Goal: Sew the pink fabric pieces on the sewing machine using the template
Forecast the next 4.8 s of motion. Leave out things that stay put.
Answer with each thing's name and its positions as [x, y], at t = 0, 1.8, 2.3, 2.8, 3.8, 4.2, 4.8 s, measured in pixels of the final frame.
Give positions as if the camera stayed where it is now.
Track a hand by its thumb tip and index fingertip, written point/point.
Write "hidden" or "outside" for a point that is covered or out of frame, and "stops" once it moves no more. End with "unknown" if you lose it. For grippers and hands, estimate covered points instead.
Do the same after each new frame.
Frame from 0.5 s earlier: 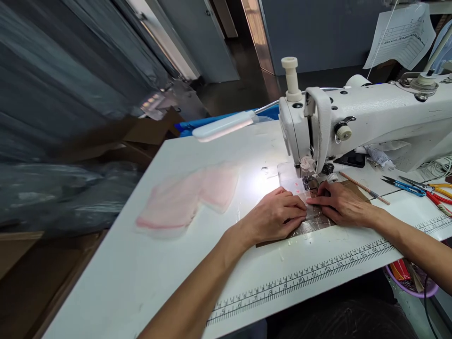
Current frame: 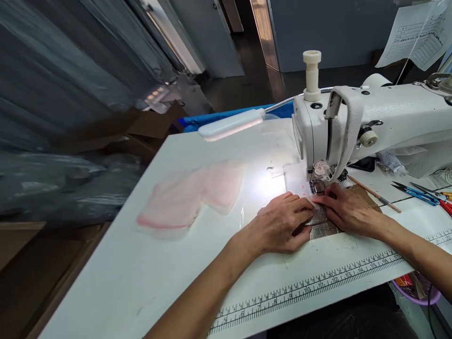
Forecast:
sheer pink fabric piece: [305, 198] [295, 175] [296, 177] [287, 139] [278, 145] [278, 145] hidden
left hand: [308, 224]/[312, 221] [312, 212]/[306, 196] [306, 196]/[306, 184] [292, 134]/[288, 144] [266, 159]/[266, 160] [270, 164]/[265, 149] [175, 182]/[175, 181]
right hand: [324, 206]/[311, 200] [333, 181]/[331, 191] [331, 196]/[323, 195] [330, 199]/[329, 203] [331, 198]/[323, 193] [331, 199]/[323, 193] [330, 204]/[322, 193]

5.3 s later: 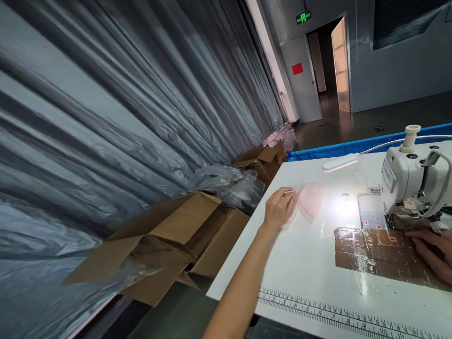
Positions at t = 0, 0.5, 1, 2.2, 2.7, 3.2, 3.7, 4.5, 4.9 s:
sheer pink fabric piece: [291, 205] [390, 260] [406, 268] [378, 247] [376, 243] [377, 242] [378, 243] [386, 244] [382, 241]
left hand: [293, 197]/[297, 196] [440, 328]/outside [381, 259]/[396, 243] [375, 252]/[368, 227] [374, 239]/[359, 213] [379, 239]/[361, 219] [376, 239]/[361, 218] [392, 243]/[391, 234] [387, 231]/[386, 220]
right hand: [412, 240]/[401, 232] [392, 257]/[387, 262] [430, 269]/[412, 263] [388, 239]/[381, 239] [403, 243]/[387, 235] [411, 251]/[392, 245] [422, 263]/[398, 260] [418, 264]/[397, 261] [409, 250]/[389, 242]

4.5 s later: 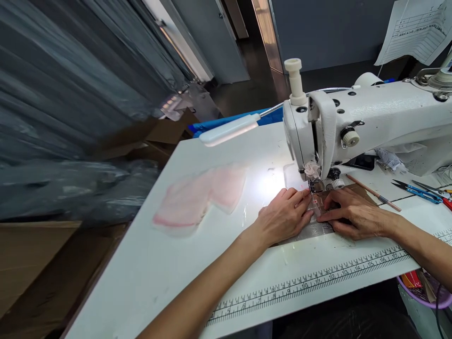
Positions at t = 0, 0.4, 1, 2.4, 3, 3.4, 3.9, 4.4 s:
sheer pink fabric piece: [309, 211] [306, 209] [305, 207] [306, 203] [306, 201] [302, 194] [297, 189] [293, 185]
left hand: [312, 210]/[313, 200] [308, 199]/[309, 188] [309, 202]/[310, 189] [310, 209]/[311, 206] [310, 204]/[309, 195] [306, 213]/[307, 218] [306, 215]/[308, 212] [306, 217]/[310, 206]
right hand: [331, 221]/[316, 224] [326, 211]/[311, 209] [326, 211]/[311, 208] [326, 209]/[311, 207] [325, 209]/[310, 204] [322, 205]/[310, 198] stops

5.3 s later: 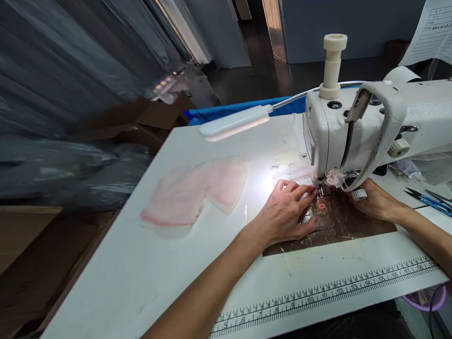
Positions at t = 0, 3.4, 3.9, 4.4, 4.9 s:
sheer pink fabric piece: [300, 176] [302, 178] [299, 181] [296, 186] [304, 203]
blue thread snips: [431, 202] [431, 202] [398, 209] [365, 217] [331, 226]
thin wooden stick tool: [386, 202] [386, 202] [386, 202] [386, 202] [390, 221]
left hand: [316, 216]/[316, 198] [292, 177]/[302, 167] [286, 182]/[293, 167] [291, 195]/[289, 191] [302, 216]/[306, 189]

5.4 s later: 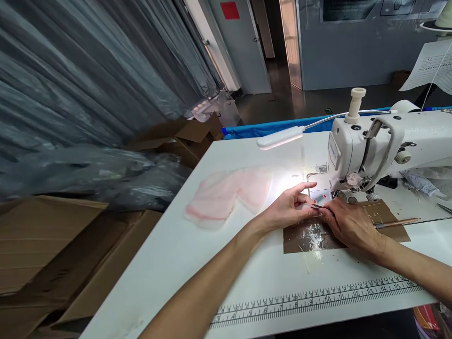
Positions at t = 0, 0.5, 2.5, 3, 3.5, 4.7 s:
sheer pink fabric piece: [316, 203] [315, 203] [300, 158] [300, 158] hidden hidden
sheer pink fabric piece: hidden hidden [222, 203] [216, 200] [312, 234] [337, 222]
blue thread snips: [322, 208] [321, 208] hidden hidden hidden [433, 204]
left hand: [318, 213]/[317, 185] [317, 211]/[316, 183] [241, 165]/[238, 163] [207, 182]/[212, 184] [304, 245]/[302, 238] [322, 221]/[327, 210]

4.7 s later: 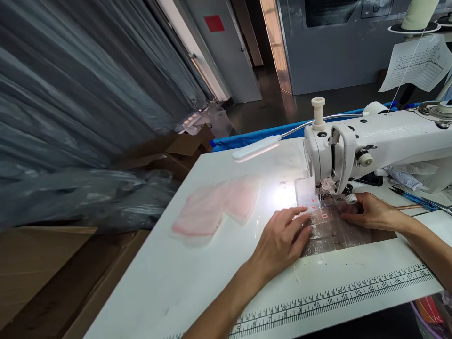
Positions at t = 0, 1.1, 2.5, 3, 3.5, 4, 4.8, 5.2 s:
sheer pink fabric piece: [325, 226] [317, 224] [311, 226] [310, 224] [310, 226] [315, 226] [317, 223] [317, 220]
left hand: [308, 226]/[313, 215] [309, 186]/[309, 191] [304, 223]/[297, 206] [306, 223]/[297, 208] [305, 223]/[296, 208] [318, 217]/[319, 216] [318, 217]/[321, 203] [321, 216]/[319, 201]
right hand: [341, 215]/[342, 215] [345, 228]/[342, 227] [330, 217]/[318, 211] [333, 221]/[318, 216] [338, 231]/[324, 233] [338, 231]/[322, 232] [335, 225]/[320, 222] [336, 223]/[322, 221]

